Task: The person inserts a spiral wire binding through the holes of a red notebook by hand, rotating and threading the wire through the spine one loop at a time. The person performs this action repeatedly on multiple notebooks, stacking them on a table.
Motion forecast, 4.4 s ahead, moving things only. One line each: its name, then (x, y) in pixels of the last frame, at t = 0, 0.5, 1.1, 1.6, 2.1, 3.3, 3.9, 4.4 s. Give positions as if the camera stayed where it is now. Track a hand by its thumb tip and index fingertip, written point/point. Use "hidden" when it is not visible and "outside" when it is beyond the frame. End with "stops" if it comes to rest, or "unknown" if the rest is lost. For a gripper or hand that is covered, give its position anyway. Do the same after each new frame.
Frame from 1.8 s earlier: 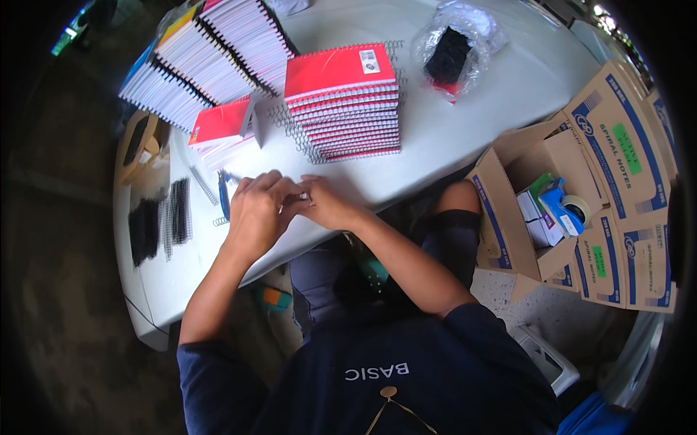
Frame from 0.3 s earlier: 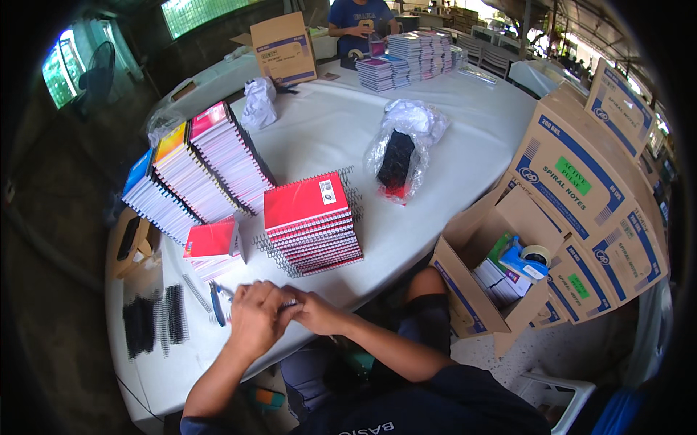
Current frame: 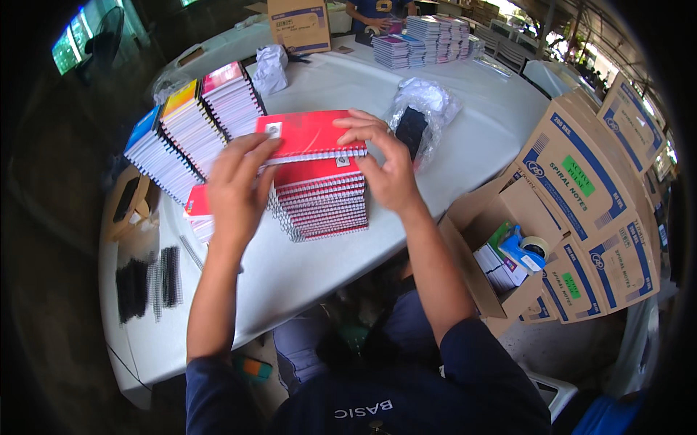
red notebook: (310, 134) (313, 159) (319, 158) stops
red notebook: (198, 200) (198, 200) (206, 204) (258, 266) (272, 270) (282, 263) (281, 265) (286, 289)
spiral wire coil: hidden hidden hidden hidden (171, 281) (231, 284) (226, 263) (224, 276)
left hand: (272, 165)/(273, 141) (262, 172)/(263, 174) (207, 235)/(207, 212) (233, 275)/(222, 255) (185, 269)/(177, 260) (244, 268)/(249, 282) (245, 261)/(242, 261) (291, 315)/(251, 277)
right hand: (359, 157)/(345, 144) (347, 159)/(357, 135) (281, 255)/(280, 220) (272, 272)/(266, 264) (285, 275)/(269, 258) (296, 263)/(285, 253) (295, 266)/(282, 255) (294, 286)/(279, 275)

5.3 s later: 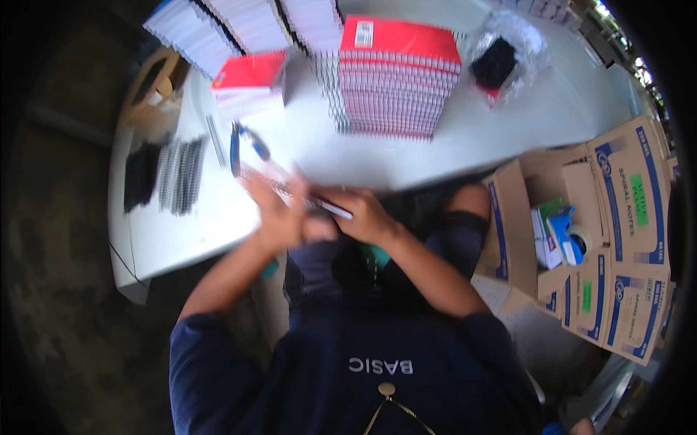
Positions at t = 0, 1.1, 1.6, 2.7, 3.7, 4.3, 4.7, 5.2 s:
red notebook: (318, 202) (303, 172) (310, 176) outside (394, 36) stops
red notebook: (251, 72) (251, 72) (251, 72) (251, 72) (251, 70) (324, 161) stops
spiral wire coil: (274, 187) (289, 173) (288, 164) outside (401, 16) stops
spiral wire coil: (216, 141) (216, 141) (216, 141) (216, 141) (216, 141) (216, 141) (213, 149) (251, 159)
left hand: (338, 247)/(301, 186) (319, 179)/(318, 157) (319, 169)/(322, 158) (390, 16)/outside (271, 107)/(261, 66) (217, 151)/(204, 144) (215, 129)/(225, 125) (263, 153)/(263, 168)
right hand: (328, 206)/(308, 187) (305, 183)/(304, 179) (306, 181)/(302, 174) (485, 51)/(497, 45) (484, 97)/(491, 90) (335, 163)/(324, 147) stops

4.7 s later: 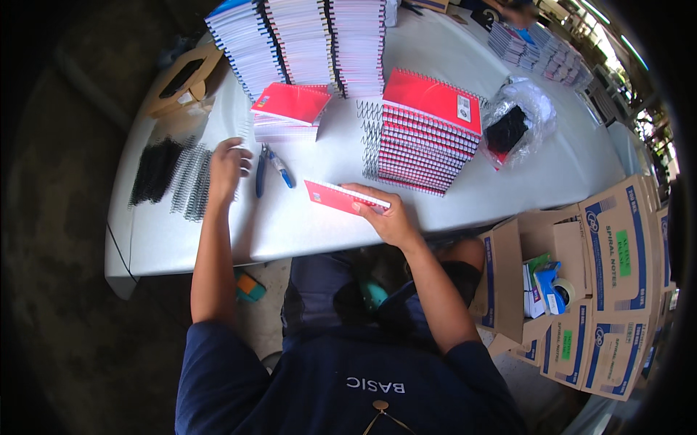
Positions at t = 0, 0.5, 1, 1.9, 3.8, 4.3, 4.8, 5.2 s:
red notebook: (344, 198) (346, 196) (346, 201) (336, 232) (347, 215) (448, 72) (439, 98) (438, 99)
spiral wire coil: (236, 165) (276, 184) (290, 181) (294, 210) (332, 205) (446, 92) (444, 81) (443, 83)
left hand: (244, 146)/(252, 145) (290, 181)/(285, 196) (315, 195)/(312, 151) (337, 239)/(301, 180) (357, 221)/(359, 210) (405, 99)/(401, 74) (380, 73)/(378, 91) (296, 111)/(291, 90)
right hand: (356, 207)/(345, 187) (356, 204)/(348, 185) (356, 210)/(348, 193) (346, 236)/(330, 218) (336, 224)/(335, 211) (480, 134)/(473, 99) (478, 127)/(489, 106) (476, 174)/(497, 147)

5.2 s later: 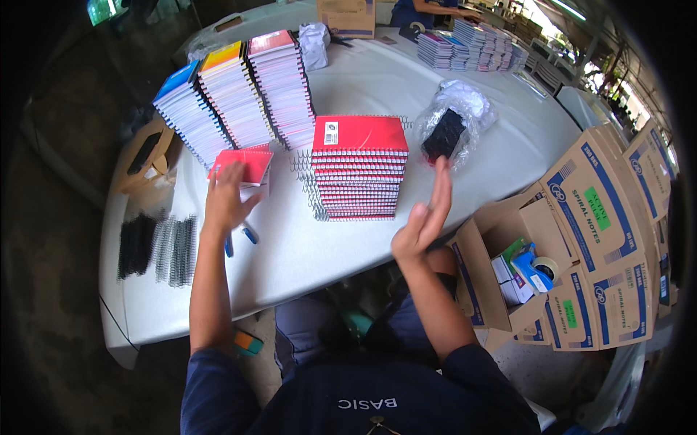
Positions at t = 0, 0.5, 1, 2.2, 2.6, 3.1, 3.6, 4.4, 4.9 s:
red notebook: (242, 165) (294, 237) (300, 244) (313, 236) (311, 239) (303, 251) (288, 273) (289, 278) (287, 270)
spiral wire coil: hidden hidden (177, 237) (251, 233) (257, 226) (255, 229) (250, 251) (262, 260) (268, 260)
left hand: (249, 175)/(240, 157) (216, 240)/(201, 226) (184, 222)/(178, 222) (266, 222)/(266, 242) (273, 240)/(270, 226) (278, 257)/(272, 230) (295, 285)/(258, 243) (311, 298)/(267, 256) (317, 321)/(295, 273)
right hand: (408, 194)/(424, 162) (313, 237)/(296, 222) (313, 247)/(302, 231) (323, 241)/(316, 228) (321, 247)/(311, 229) (312, 259)/(301, 244) (311, 281)/(290, 263) (306, 287)/(288, 267) (300, 285)/(285, 263)

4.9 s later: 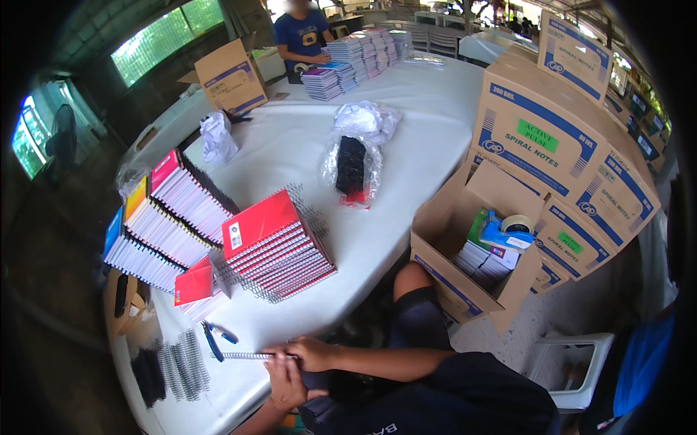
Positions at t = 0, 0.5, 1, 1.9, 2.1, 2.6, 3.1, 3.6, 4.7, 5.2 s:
red notebook: (267, 357) (270, 358) (270, 336) (278, 336) (271, 337) (214, 299) (252, 219) (261, 219) stops
red notebook: (193, 283) (193, 283) (193, 283) (193, 283) (193, 283) (193, 283) (193, 283) (193, 283) (287, 329) (282, 321)
spiral wire coil: (245, 356) (247, 357) (254, 343) (259, 341) (250, 347) (223, 272) (251, 199) (262, 191) stops
left hand: (315, 386)/(271, 357) (295, 362)/(243, 338) (280, 344)/(272, 332) (281, 335)/(279, 329) (281, 339)/(272, 334) (206, 314)/(204, 290) (240, 230)/(222, 227) (207, 264)/(196, 251) (268, 347)/(258, 338) (192, 351)/(185, 351)
right hand: (285, 364)/(263, 351) (281, 360)/(265, 350) (277, 344)/(270, 340) (285, 344)/(284, 343) (277, 347)/(276, 345) (262, 301)/(269, 267) (290, 204)/(289, 190) (309, 215)/(310, 202) (282, 335)/(276, 324) (280, 323)/(267, 316)

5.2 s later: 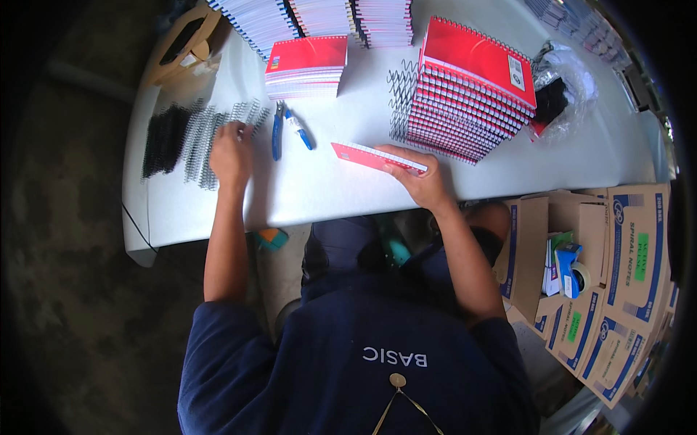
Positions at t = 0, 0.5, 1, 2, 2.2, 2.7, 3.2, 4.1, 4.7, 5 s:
red notebook: (377, 159) (378, 155) (379, 159) (377, 201) (381, 202) (371, 203) (387, 186) (510, 63) (492, 63) (494, 66)
spiral wire coil: (235, 133) (303, 150) (309, 143) (319, 173) (333, 166) (349, 182) (372, 174) (507, 79) (501, 44) (504, 45)
left hand: (242, 130)/(232, 127) (320, 144)/(317, 157) (331, 153)/(330, 138) (367, 252)/(343, 179) (370, 262)/(360, 193) (390, 238)/(367, 162) (397, 199)/(406, 174) (466, 80)/(470, 47) (419, 38)/(405, 53) (325, 63)/(326, 31)
right hand: (385, 165)/(376, 148) (385, 164)/(379, 145) (384, 167)/(378, 150) (375, 203)/(364, 185) (373, 203)/(364, 181) (363, 204)/(355, 180) (370, 192)/(365, 177) (536, 106)/(546, 78) (531, 96)/(537, 77) (544, 152)/(574, 132)

